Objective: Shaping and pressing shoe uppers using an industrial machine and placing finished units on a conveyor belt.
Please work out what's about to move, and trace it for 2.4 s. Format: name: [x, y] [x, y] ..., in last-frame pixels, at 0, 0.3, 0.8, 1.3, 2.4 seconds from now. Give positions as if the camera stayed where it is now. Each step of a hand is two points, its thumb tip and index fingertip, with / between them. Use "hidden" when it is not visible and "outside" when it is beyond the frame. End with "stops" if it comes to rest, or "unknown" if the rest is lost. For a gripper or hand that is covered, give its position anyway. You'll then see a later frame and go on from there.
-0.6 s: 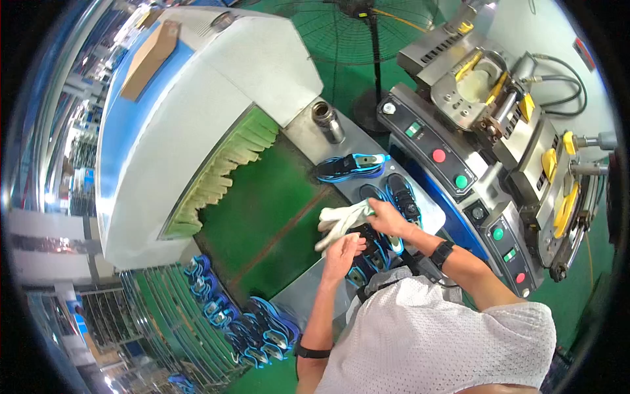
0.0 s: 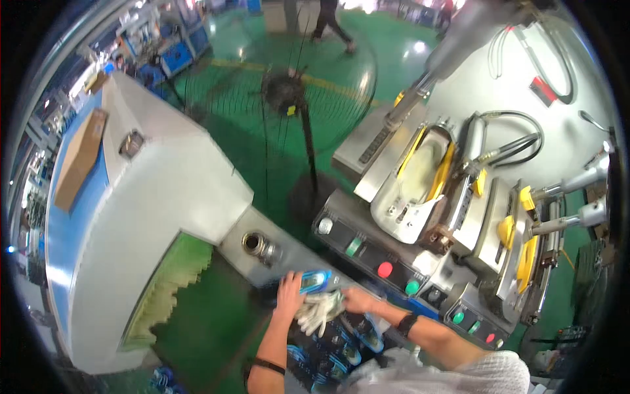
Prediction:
white work gloves: [320, 310] [322, 300] [314, 267] [319, 247] [319, 247]
black and blue shoe: [304, 284] [293, 261] [294, 276] [291, 283] [288, 338]
left hand: [303, 292]/[300, 269] [292, 280]/[281, 261] [305, 287]/[311, 271] [313, 291]/[297, 273] [305, 384]/[296, 377]
right hand: [340, 303]/[336, 295] [339, 281]/[337, 278] [319, 266]/[318, 261] [334, 271]/[331, 254] outside/[354, 392]

